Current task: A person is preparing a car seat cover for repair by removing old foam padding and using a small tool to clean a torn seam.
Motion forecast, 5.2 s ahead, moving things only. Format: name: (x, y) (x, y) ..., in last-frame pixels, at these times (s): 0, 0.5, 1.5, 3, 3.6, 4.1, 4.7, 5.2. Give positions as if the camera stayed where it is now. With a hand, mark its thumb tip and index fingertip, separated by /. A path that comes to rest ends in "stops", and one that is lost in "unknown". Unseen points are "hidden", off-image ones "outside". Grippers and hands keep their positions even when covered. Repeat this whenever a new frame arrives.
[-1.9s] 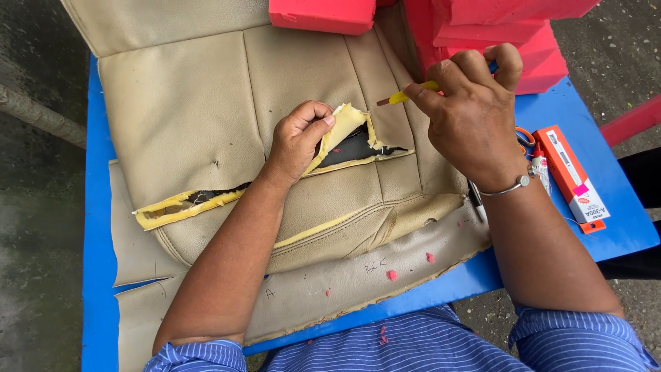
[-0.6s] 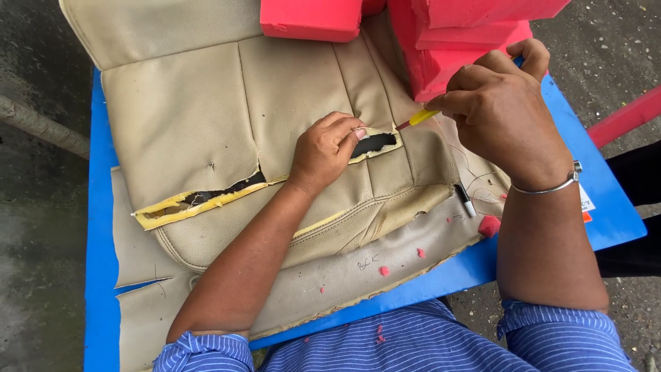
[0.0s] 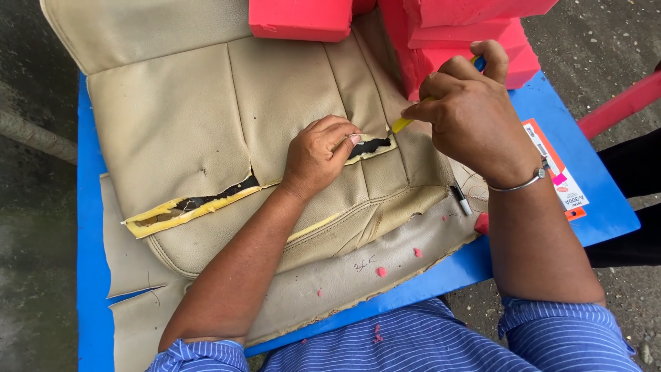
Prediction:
yellow utility knife: (413, 117) (423, 103) (436, 98) (420, 99) (423, 101) (413, 122) (414, 121) (422, 131)
left hand: (356, 135)/(357, 133) (353, 133)/(356, 132) (361, 149)/(361, 138) (369, 129)/(364, 124) (371, 127)/(365, 124) (369, 118)/(365, 121) (336, 102)/(341, 79) (386, 165)/(372, 164)
right hand: (437, 102)/(402, 111) (445, 83)/(411, 95) (468, 78)/(432, 93) (429, 100)/(396, 107) (434, 99)/(398, 111) (434, 103)/(407, 117) (438, 108)/(409, 113) (457, 121)/(419, 118)

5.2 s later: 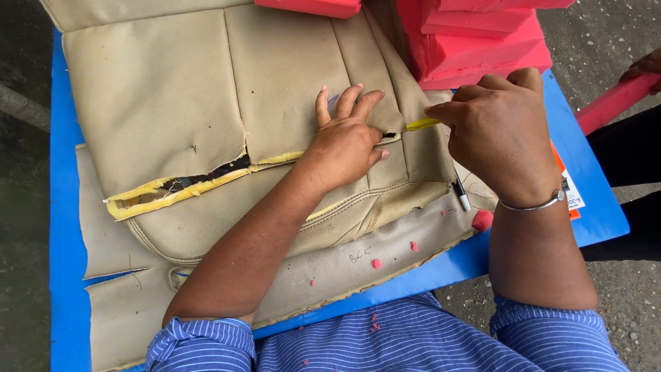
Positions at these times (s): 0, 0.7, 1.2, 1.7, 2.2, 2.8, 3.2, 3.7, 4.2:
yellow utility knife: (428, 122) (413, 140) (417, 141) (420, 145) (433, 146) (416, 152) (420, 150) (407, 152) (419, 151)
left hand: (386, 155)/(371, 153) (378, 155)/(376, 159) (375, 157)/(376, 161) stops
right hand: (465, 114)/(425, 108) (460, 151)/(418, 131) (457, 148)/(429, 141) (455, 154)/(430, 146) (467, 152)/(449, 145) (455, 167)/(425, 152) (460, 166)/(431, 149) (446, 170)/(413, 152) (453, 163)/(426, 149)

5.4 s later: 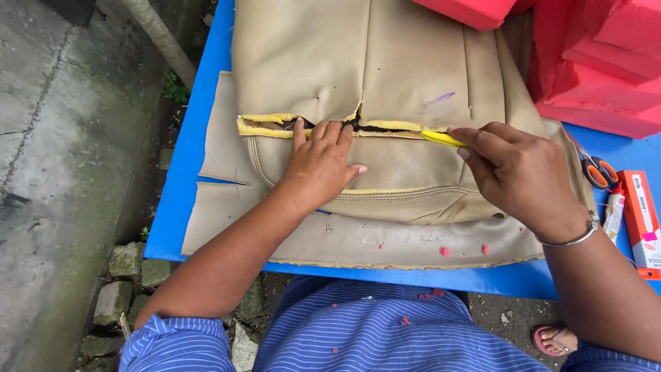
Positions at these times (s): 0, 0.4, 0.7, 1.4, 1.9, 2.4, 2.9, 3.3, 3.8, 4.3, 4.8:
yellow utility knife: (444, 137) (388, 124) (327, 117) (333, 130) (434, 125) (459, 135) (444, 148) (432, 144) (424, 146) (456, 145) (442, 146)
left hand: (364, 171)/(348, 129) (360, 171)/(367, 160) (338, 171)/(344, 146) (301, 165)/(282, 137) (378, 170)/(371, 118) (397, 147)/(395, 135) (391, 136)/(389, 135) (391, 136)/(385, 136) (390, 137)/(385, 137) (402, 145)/(402, 130) (402, 126)/(396, 128)
right hand: (465, 147)/(453, 127) (405, 135)/(395, 120) (345, 128)/(332, 111) (350, 136)/(339, 124) (449, 133)/(437, 119) (472, 148)/(461, 125) (465, 157)/(449, 138) (469, 152)/(440, 135) (464, 160)/(433, 138) (487, 149)/(466, 136) (471, 153)/(452, 140)

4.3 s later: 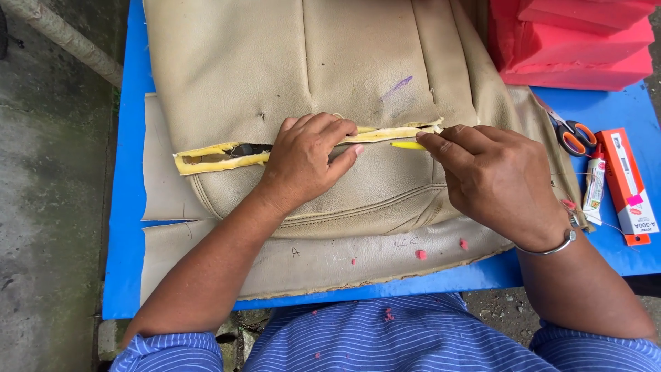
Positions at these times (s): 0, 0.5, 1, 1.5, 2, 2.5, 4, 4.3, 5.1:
yellow utility knife: (411, 146) (396, 149) (384, 141) (418, 128) (416, 137) (391, 146) (382, 140) (370, 142) (420, 126)
left hand: (357, 150)/(354, 132) (353, 128)/(347, 131) (352, 131)/(350, 131) (346, 132)/(341, 134) (361, 132)/(359, 133) (358, 136)/(353, 133) (349, 133)/(344, 134) (350, 134)/(347, 136) (373, 137)/(370, 135)
right hand: (444, 145)/(420, 134) (429, 152)/(405, 141) (431, 151)/(394, 133) (454, 140)/(433, 126) (434, 144)/(421, 122) (431, 147)/(400, 139) (422, 154)/(394, 140) (403, 157)/(382, 144) (459, 140)/(429, 126)

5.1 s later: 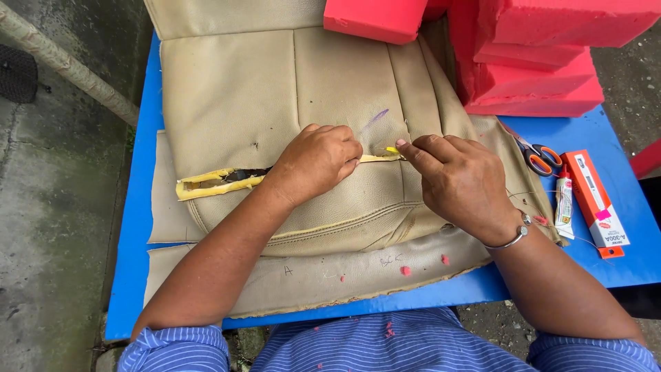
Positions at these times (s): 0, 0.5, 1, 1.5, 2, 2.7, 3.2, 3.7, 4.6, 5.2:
yellow utility knife: (393, 150) (375, 163) (376, 158) (376, 157) (398, 148) (369, 159) (392, 154) (409, 143) (393, 160) (421, 140)
left hand: (356, 161)/(354, 160) (356, 156)/(347, 157) (354, 152)/(345, 155) (352, 151)/(344, 153) (350, 150)/(343, 152) (354, 152)/(348, 153) (335, 134)/(331, 134) (370, 165)/(371, 154) (373, 156)/(371, 155) (368, 160)/(368, 156)
right hand: (428, 161)/(400, 150) (406, 171)/(386, 163) (412, 173)/(389, 158) (410, 172)/(389, 158) (428, 159)/(408, 147) (403, 174)/(381, 158) (424, 166)/(402, 156) (441, 155)/(417, 145) (425, 165)/(404, 160) (441, 145)/(426, 137)

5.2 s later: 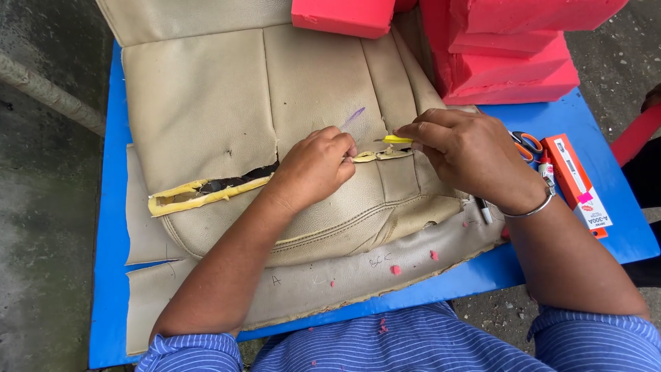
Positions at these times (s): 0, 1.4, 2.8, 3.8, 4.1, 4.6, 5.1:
yellow utility knife: (400, 138) (413, 150) (403, 154) (421, 135) (396, 140) (386, 146) (390, 147)
left hand: (349, 161)/(348, 157) (376, 138)/(375, 142) (371, 139)/(370, 143) (372, 140)/(368, 143) (374, 140)/(370, 142) (373, 140)/(368, 143) (368, 141)/(365, 143)
right hand: (421, 143)/(405, 136) (425, 154)/(418, 146) (426, 159)/(410, 151) (454, 140)/(419, 127) (431, 136)/(399, 131) (426, 139)/(393, 141) (422, 147)/(396, 142)

